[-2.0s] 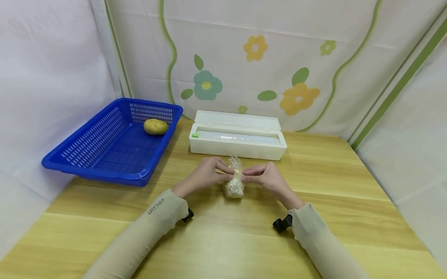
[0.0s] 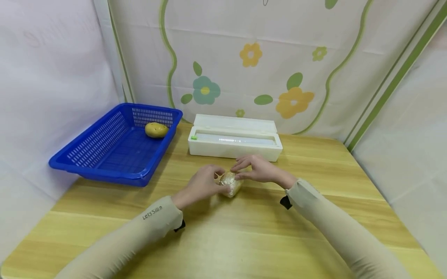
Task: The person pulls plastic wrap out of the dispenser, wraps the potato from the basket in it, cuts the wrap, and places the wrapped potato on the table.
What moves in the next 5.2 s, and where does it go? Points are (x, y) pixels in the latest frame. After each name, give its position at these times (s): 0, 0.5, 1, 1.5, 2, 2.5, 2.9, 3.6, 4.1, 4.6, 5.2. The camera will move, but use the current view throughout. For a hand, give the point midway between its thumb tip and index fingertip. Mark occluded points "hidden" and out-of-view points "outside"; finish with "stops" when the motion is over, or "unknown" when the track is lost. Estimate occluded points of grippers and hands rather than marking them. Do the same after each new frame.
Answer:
left hand: (228, 182) (224, 177) (234, 174) (229, 177) (228, 192) (228, 197) (230, 199) (234, 199) (235, 191) (234, 183) (235, 177)
right hand: (233, 176) (238, 178) (244, 183) (248, 182) (242, 193) (239, 200) (241, 202) (240, 193) (239, 191) (239, 173) (239, 178)

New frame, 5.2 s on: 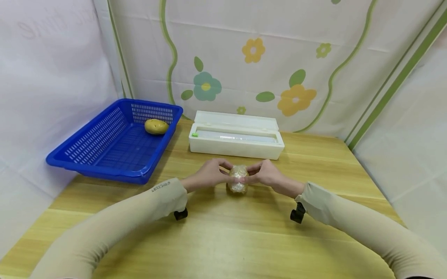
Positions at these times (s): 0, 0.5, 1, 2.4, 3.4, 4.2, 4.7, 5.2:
right hand: (241, 177) (243, 177) (243, 177) (240, 177) (241, 177) (249, 174) (247, 183) (247, 183)

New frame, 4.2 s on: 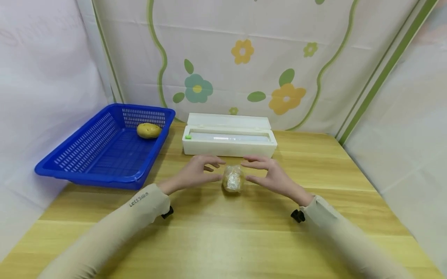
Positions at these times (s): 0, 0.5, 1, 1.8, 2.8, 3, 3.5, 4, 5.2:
left hand: (224, 171) (226, 180) (229, 179) (230, 176) (229, 178) (230, 177) (228, 171) (217, 173) (204, 166)
right hand: (244, 173) (242, 182) (242, 183) (240, 177) (244, 174) (245, 173) (241, 170) (242, 175) (237, 180)

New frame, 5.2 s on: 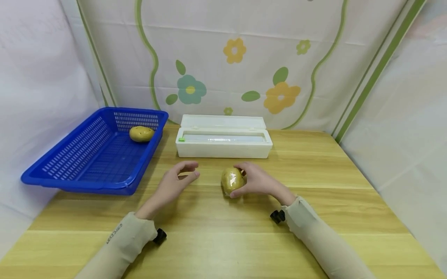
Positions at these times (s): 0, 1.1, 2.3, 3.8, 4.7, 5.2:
plastic-wrapped potato: (233, 181) (298, 152) (307, 150) hidden (311, 150) (311, 150)
left hand: (198, 169) (195, 163) (188, 149) (183, 142) (187, 139) (192, 141)
right hand: (232, 181) (298, 154) (309, 150) (291, 136) (260, 141) (259, 143)

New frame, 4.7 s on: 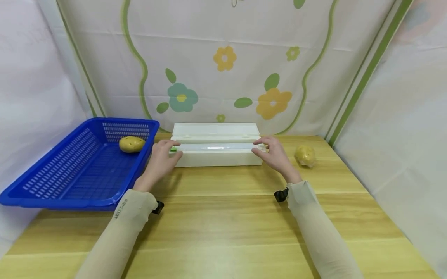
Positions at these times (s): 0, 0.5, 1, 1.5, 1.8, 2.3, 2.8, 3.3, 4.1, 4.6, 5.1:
right hand: (253, 148) (253, 149) (252, 149) (254, 147) (255, 146) (255, 147) (256, 147) (255, 148) (254, 147) (256, 145) (259, 140)

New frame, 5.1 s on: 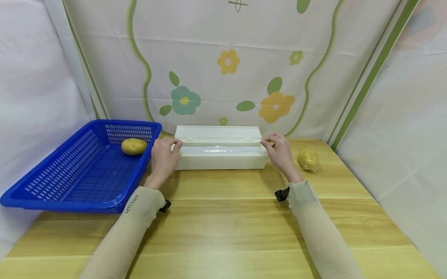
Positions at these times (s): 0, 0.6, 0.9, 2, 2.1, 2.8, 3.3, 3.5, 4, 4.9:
clear plastic wrap sheet: (221, 146) (221, 144) (221, 142) (223, 137) (223, 137) (224, 135) stops
left hand: (180, 142) (177, 136) (175, 132) (172, 124) (171, 123) (169, 119) (166, 117) stops
right hand: (262, 143) (266, 138) (268, 134) (278, 123) (279, 122) (285, 118) (288, 116) (288, 116) (290, 115) (293, 115)

